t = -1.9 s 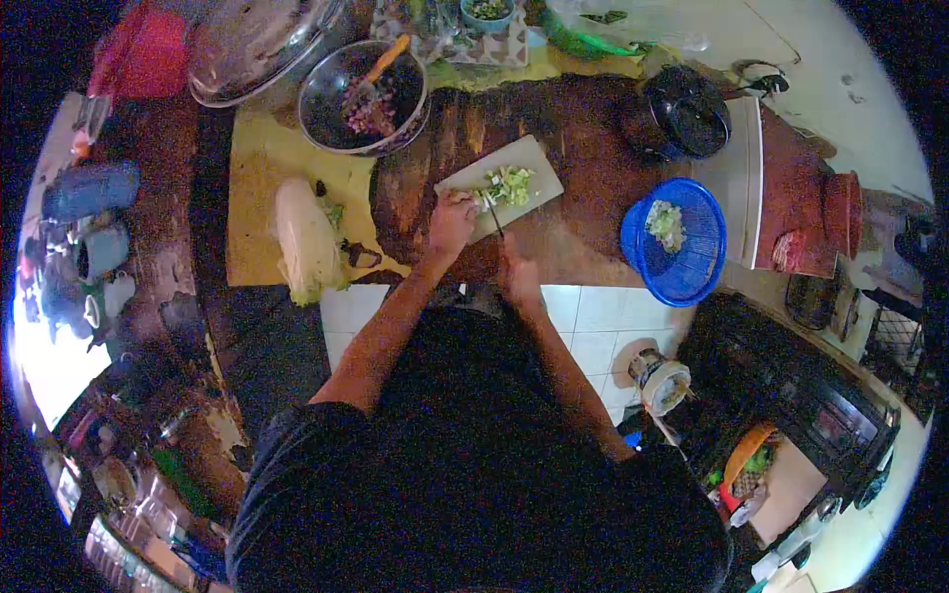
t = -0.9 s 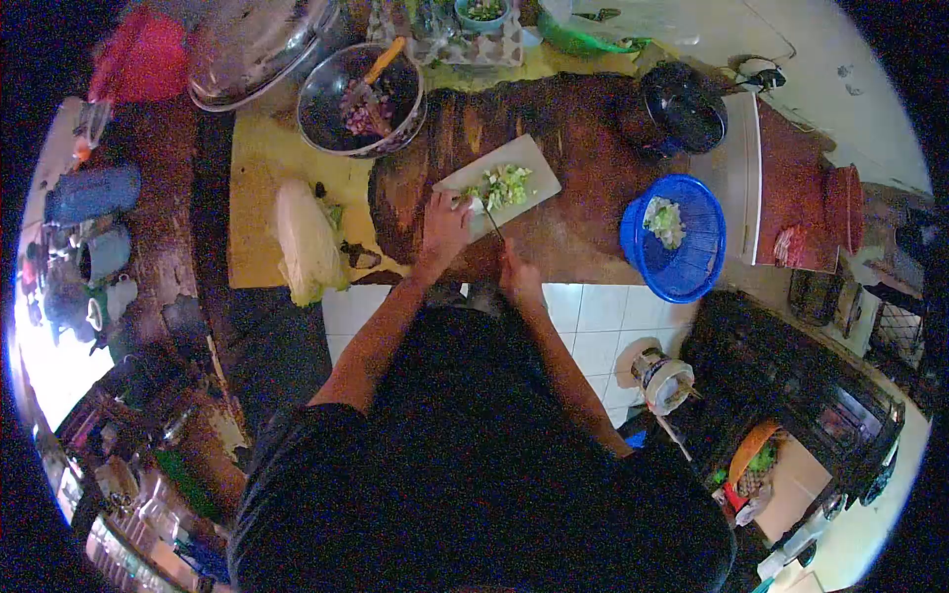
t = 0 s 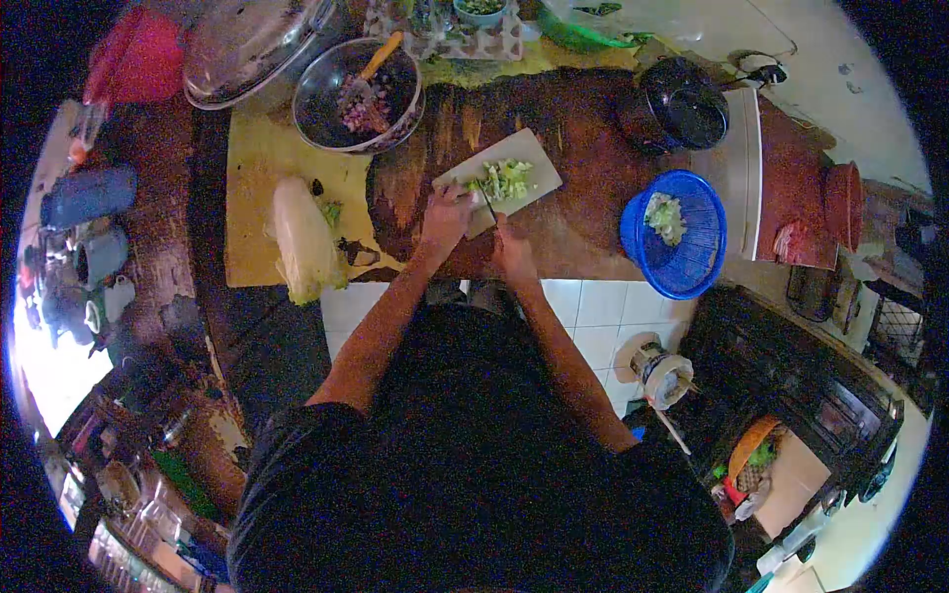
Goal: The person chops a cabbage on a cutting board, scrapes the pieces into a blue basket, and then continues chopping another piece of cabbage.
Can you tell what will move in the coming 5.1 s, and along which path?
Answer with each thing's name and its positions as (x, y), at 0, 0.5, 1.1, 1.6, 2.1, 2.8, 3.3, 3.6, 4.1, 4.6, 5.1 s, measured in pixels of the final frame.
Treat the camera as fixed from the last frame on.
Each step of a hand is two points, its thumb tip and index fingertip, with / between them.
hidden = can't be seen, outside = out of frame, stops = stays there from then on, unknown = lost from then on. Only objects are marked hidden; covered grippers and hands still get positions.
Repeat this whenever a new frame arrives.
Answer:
right hand: (496, 237)/(498, 214) (507, 248)/(510, 222) (497, 250)/(503, 220) (493, 241)/(496, 211) (502, 254)/(506, 229) (510, 243)/(517, 221) (502, 246)/(504, 228) (510, 236)/(513, 220) (489, 230)/(490, 214) (511, 237)/(510, 219) (511, 248)/(516, 228)

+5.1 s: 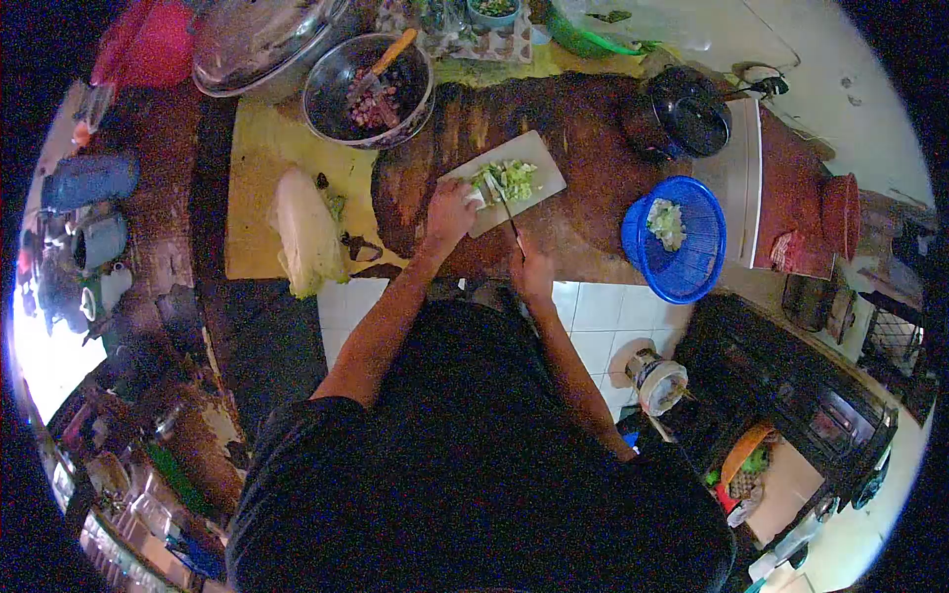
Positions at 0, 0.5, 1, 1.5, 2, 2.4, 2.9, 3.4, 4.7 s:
left hand: (477, 203)/(469, 189) (474, 202)/(480, 178) (479, 202)/(489, 174) (476, 204)/(482, 175) (476, 201)/(484, 173) (476, 200)/(482, 173) (473, 201)/(475, 182) (472, 212)/(485, 200) (470, 214)/(487, 196)
right hand: (514, 248)/(520, 228) (523, 235)/(523, 220) (520, 248)/(520, 231) (522, 227)/(518, 209) (518, 226)/(521, 210) (521, 224)/(521, 209) (517, 219)/(518, 205) (519, 228)/(522, 216) (513, 231)/(516, 214)

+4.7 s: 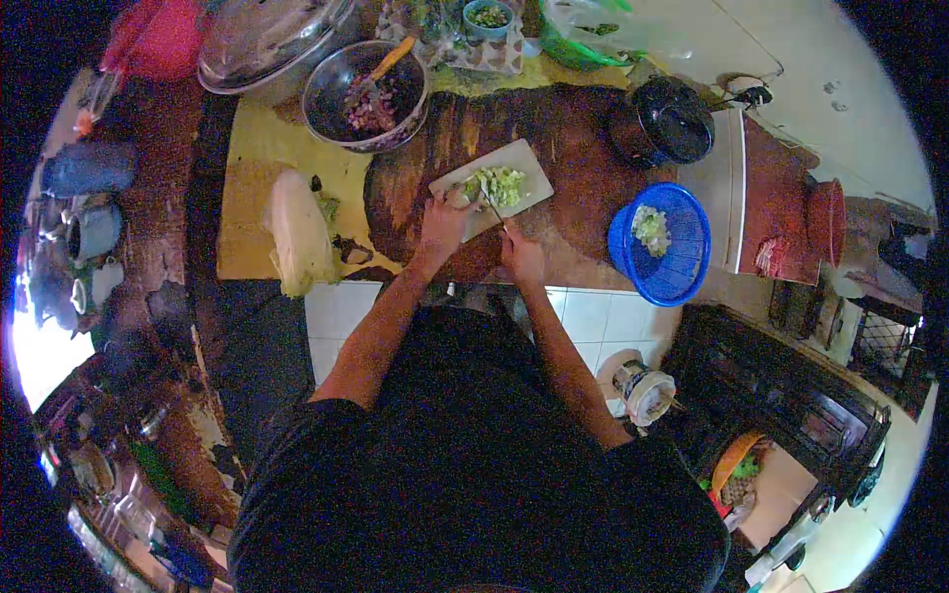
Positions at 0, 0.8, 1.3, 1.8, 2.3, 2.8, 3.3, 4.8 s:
small piece of cabbage: (467, 191) (469, 191) (468, 192) (460, 203) (460, 215) (451, 218) (443, 196) (454, 201)
left hand: (460, 218)/(477, 201) (466, 217)/(479, 199) (468, 214)/(477, 201) (460, 217)/(462, 197) (457, 229)/(463, 208) (449, 229)/(450, 209) (445, 207)/(439, 186) (460, 211)/(451, 191)
right hand: (501, 235)/(504, 219) (508, 242)/(511, 230) (506, 238)/(509, 227) (509, 251)/(513, 241) (512, 232)/(518, 220) (504, 230)/(507, 218) (509, 245)/(512, 231) (496, 251)/(496, 244)

